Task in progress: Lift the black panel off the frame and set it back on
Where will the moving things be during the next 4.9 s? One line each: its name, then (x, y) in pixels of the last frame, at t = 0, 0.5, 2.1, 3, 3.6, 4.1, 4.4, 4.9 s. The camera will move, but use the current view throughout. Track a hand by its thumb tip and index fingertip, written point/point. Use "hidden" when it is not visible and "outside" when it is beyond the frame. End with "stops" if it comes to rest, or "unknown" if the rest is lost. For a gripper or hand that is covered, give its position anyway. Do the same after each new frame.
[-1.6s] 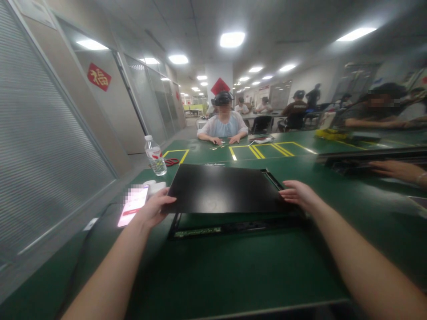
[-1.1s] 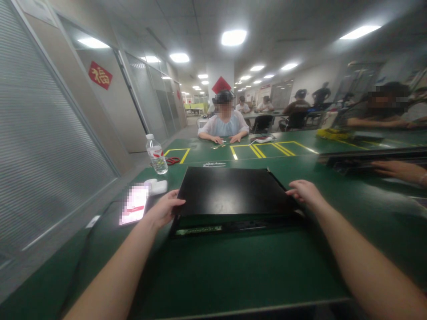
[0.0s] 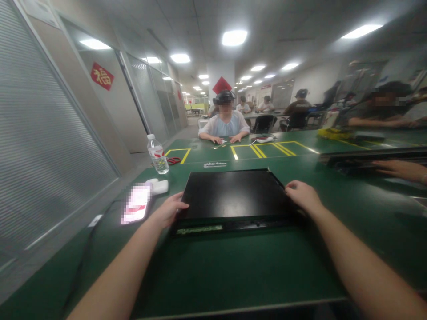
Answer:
left hand: (190, 207)/(190, 193) (190, 201)/(188, 193) (190, 205)/(190, 199) (190, 206)/(190, 200) (187, 204)/(185, 194) (181, 203)/(179, 208) (181, 203)/(181, 209) (184, 197)/(179, 199)

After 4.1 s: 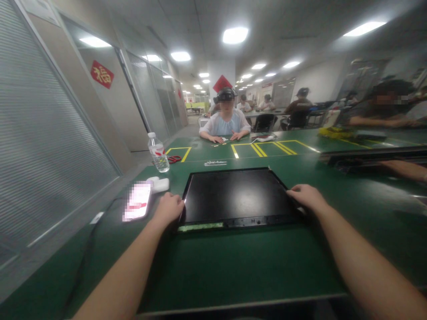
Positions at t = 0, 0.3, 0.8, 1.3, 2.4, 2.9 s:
left hand: (182, 201)/(180, 206) (181, 201)/(181, 207) (185, 195)/(180, 197) (188, 192)/(182, 187) (187, 191)/(191, 187) (193, 193)/(193, 181)

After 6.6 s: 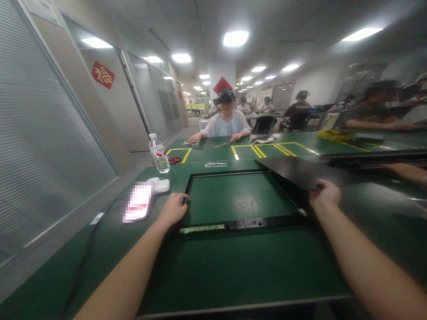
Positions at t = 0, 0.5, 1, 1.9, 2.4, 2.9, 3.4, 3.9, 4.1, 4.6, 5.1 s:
flat black panel: hidden (261, 172) (227, 184) (228, 189) (231, 191) (232, 191) (232, 192) (235, 195) stops
left hand: (184, 206)/(189, 199) (179, 186)/(185, 187) (170, 184)/(177, 178) (185, 191)/(186, 183) (189, 193)/(191, 185) (191, 192)/(191, 187) (192, 193)/(190, 189) (196, 199)/(195, 196) (195, 201)/(192, 199) stops

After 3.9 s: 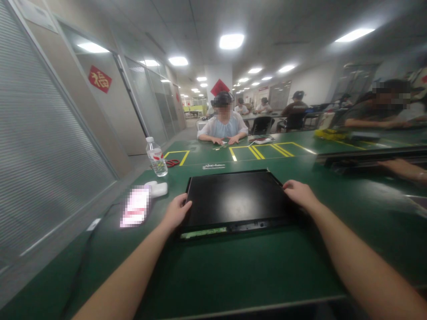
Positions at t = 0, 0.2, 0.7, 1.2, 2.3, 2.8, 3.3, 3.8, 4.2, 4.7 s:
left hand: (194, 203)/(193, 199) (193, 204)/(191, 202) (192, 204)/(191, 203) (193, 205)/(191, 204) (187, 205)/(186, 198) (180, 205)/(186, 202) unknown

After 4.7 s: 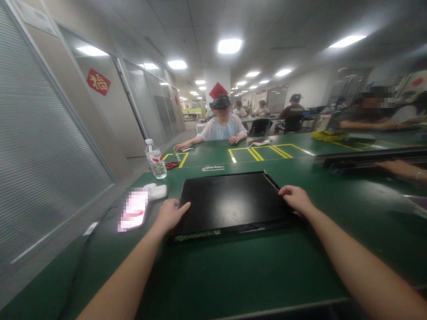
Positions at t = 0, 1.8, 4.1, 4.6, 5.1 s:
flat black panel: (228, 201) (293, 168) (257, 175) (238, 186) (225, 187)
left hand: (191, 203)/(185, 210) (184, 204)/(184, 202) (178, 190)/(183, 191) (181, 197)/(185, 189) (175, 194)/(176, 186)
right hand: (287, 199)/(279, 196) (312, 176)/(319, 177) (305, 178)/(306, 176) (289, 183)/(284, 181) (281, 188)/(275, 185)

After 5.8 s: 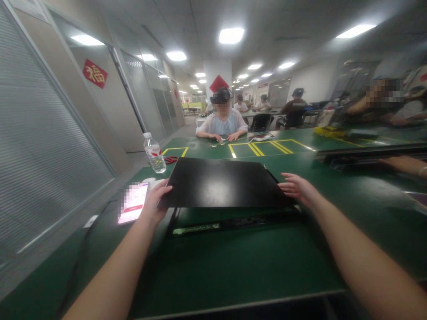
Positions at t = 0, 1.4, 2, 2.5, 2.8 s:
flat black panel: (221, 181) (224, 185) (225, 187) stops
left hand: (174, 188)/(175, 179) (180, 192)/(178, 184) (183, 193)/(182, 186) (185, 195)/(182, 187) (186, 197)/(183, 190)
right hand: (284, 181)/(280, 175) (286, 178)/(283, 179) (285, 179)/(285, 180) (284, 181)/(285, 184) (282, 182)/(282, 187)

